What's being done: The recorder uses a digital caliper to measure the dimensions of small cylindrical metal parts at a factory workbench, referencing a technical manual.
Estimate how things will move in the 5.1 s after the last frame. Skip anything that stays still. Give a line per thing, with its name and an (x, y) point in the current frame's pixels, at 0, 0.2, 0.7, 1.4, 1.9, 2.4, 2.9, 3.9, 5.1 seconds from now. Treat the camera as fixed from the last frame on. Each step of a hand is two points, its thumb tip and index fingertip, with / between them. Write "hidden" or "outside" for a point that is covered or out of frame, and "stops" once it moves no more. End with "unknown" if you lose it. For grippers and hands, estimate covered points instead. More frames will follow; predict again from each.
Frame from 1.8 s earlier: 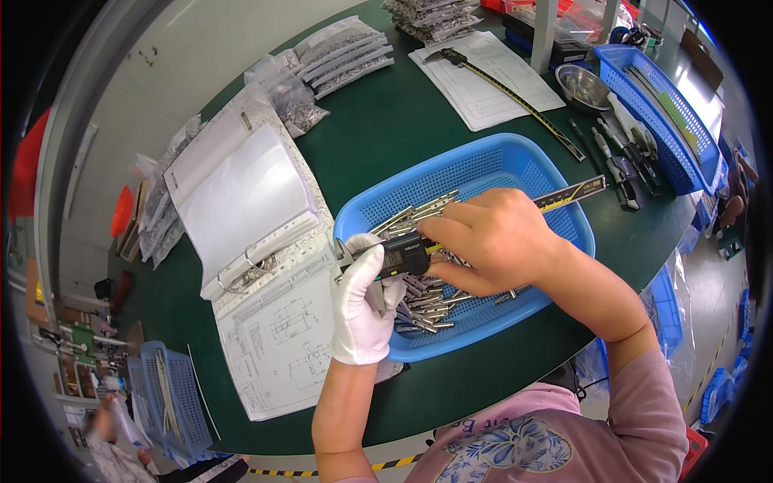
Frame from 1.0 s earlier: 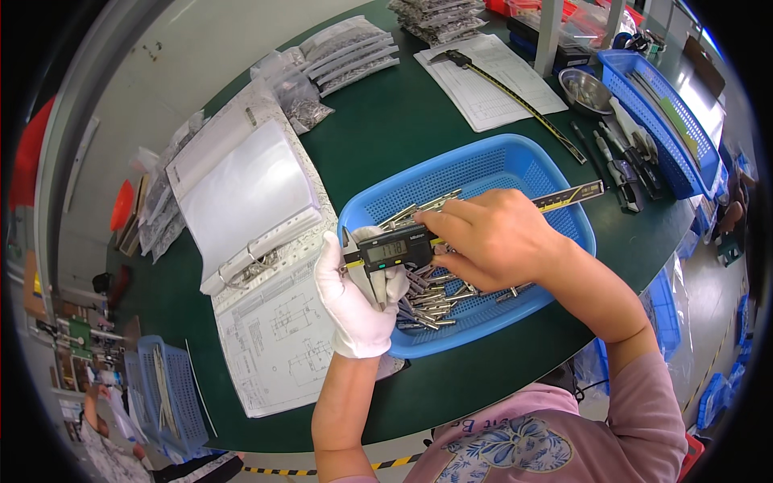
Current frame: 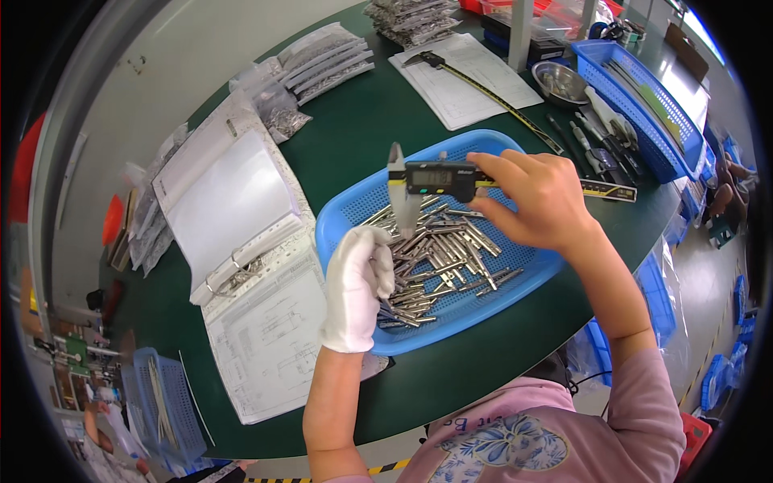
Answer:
digital caliper with black display: (463, 180) (498, 198) (554, 299) (532, 349) (531, 342) stops
left hand: (361, 233)/(386, 241) (412, 255)/(410, 259) (429, 287)/(429, 274) (497, 314)/(529, 351) (490, 319)/(520, 336) stops
right hand: (476, 206)/(481, 170) (513, 215)/(524, 189) (565, 309)/(569, 253) (540, 360)/(546, 328) (533, 354)/(520, 364) (527, 356)/(516, 360) (525, 356)/(515, 361) (529, 356)/(521, 360) (532, 354)/(525, 352)

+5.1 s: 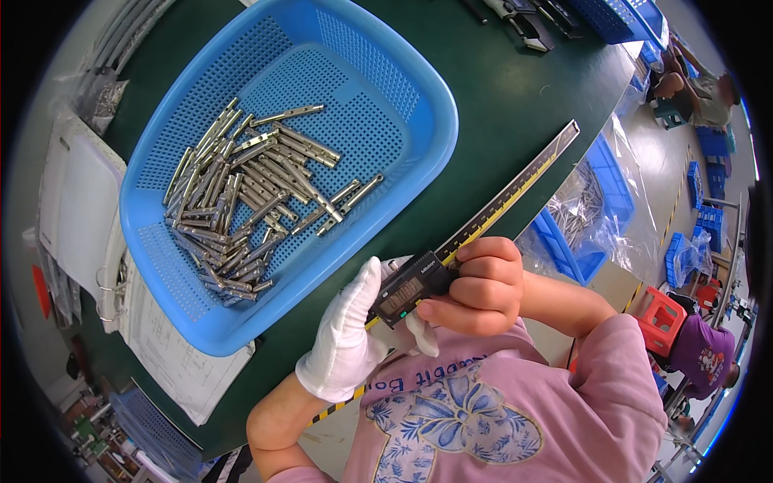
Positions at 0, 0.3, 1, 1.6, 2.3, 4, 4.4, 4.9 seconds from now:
right hand: (439, 295)/(424, 302) (427, 298)/(423, 306) (426, 300)/(422, 304) (408, 287)/(393, 298) (416, 281)/(396, 291) (425, 296)/(416, 314) (436, 297)/(425, 310) (426, 299)/(419, 313)

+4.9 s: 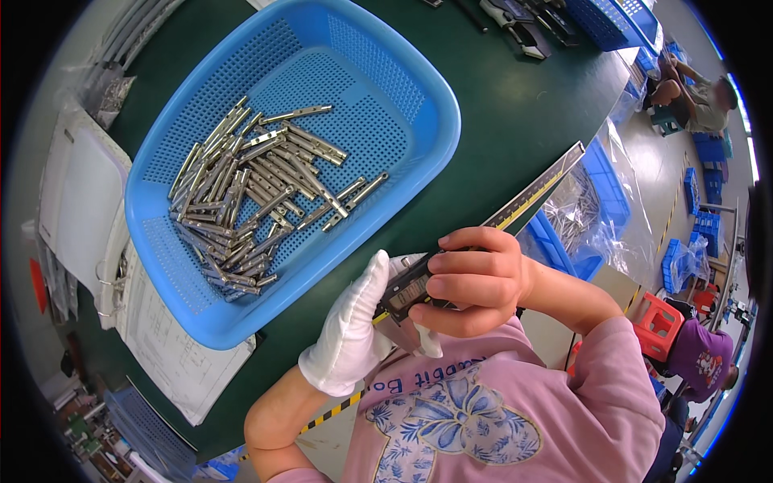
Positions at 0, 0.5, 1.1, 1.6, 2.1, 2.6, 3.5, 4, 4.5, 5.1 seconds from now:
left hand: (372, 254)/(434, 265) (372, 254)/(432, 266) (371, 251)/(432, 264) (369, 250)/(429, 263) (369, 253)/(435, 266) (370, 254)/(435, 271) (368, 252)/(428, 268) (360, 246)/(426, 260) (363, 249)/(427, 264) (357, 243)/(430, 261)

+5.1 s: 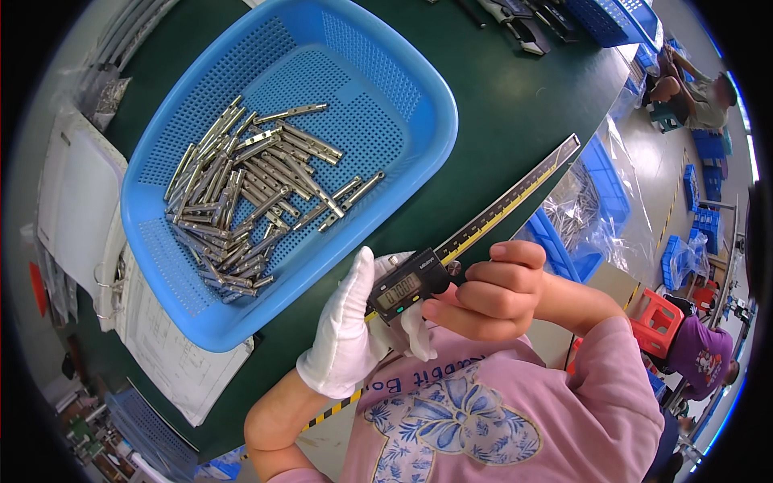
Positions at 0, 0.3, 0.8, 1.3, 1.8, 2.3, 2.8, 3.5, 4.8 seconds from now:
right hand: (445, 284)/(429, 307) (434, 299)/(411, 315) (433, 296)/(413, 314) (432, 297)/(409, 315) (430, 296)/(409, 314) (432, 300)/(413, 309) (456, 265)/(446, 264) (448, 277)/(439, 281) (445, 292)/(441, 293)

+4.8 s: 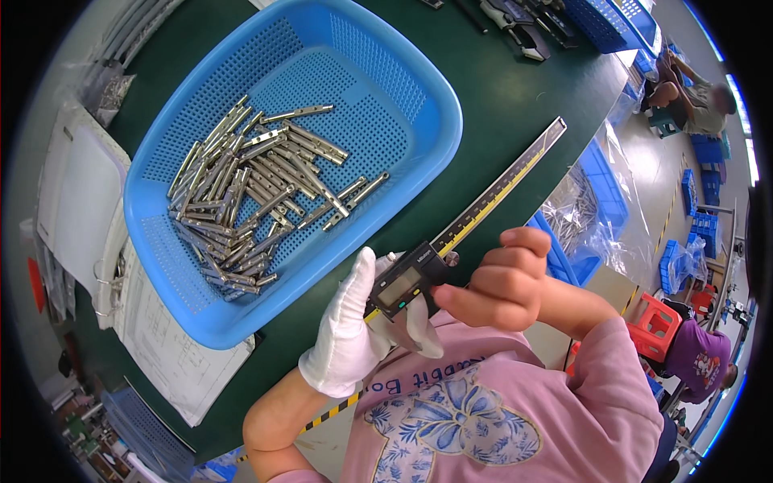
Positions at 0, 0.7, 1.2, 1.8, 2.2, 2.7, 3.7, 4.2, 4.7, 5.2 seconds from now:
digital caliper with black display: (429, 264) (423, 261) (431, 268) (433, 269) (434, 270) (434, 269) (433, 264) (431, 264) (426, 261) (441, 300)
left hand: (356, 245)/(428, 259) (352, 242)/(424, 281) (358, 246)/(431, 268) (365, 254)/(433, 270) (363, 252)/(432, 265) (362, 251)/(434, 266) (360, 249)/(432, 264) (369, 254)/(434, 267) (352, 248)/(430, 272) (358, 242)/(423, 311)
right hand: (445, 292)/(443, 292) (445, 263)/(431, 270) (441, 284)/(433, 309) (432, 300)/(414, 312) (430, 302)/(414, 316) (423, 301)/(412, 313) (431, 285)/(421, 296) (427, 288)/(401, 293) (421, 275)/(441, 261) (396, 285)/(406, 281)

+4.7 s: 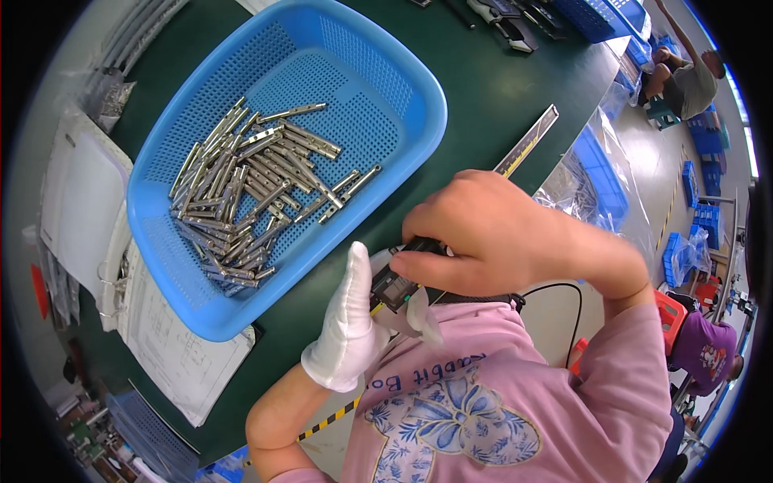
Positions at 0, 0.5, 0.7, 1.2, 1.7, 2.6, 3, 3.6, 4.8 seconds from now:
digital caliper with black display: (422, 252) (437, 290) (441, 297) (446, 302) (445, 305) (446, 314) (449, 291) (251, 183) outside
left hand: (348, 241)/(427, 264) (353, 234)/(420, 302) (364, 233)/(422, 302) (387, 237)/(437, 285) (384, 238)/(436, 289) (384, 244)/(427, 321) (371, 251)/(440, 305) (234, 257)/(194, 195) (254, 197)/(263, 163)
right hand: (417, 266)/(437, 253) (392, 276)/(402, 273) (404, 280)/(410, 280) (405, 285)/(426, 285) (403, 288)/(426, 283) (419, 303)/(444, 303) (466, 321)/(495, 297) (285, 217)/(317, 159) outside

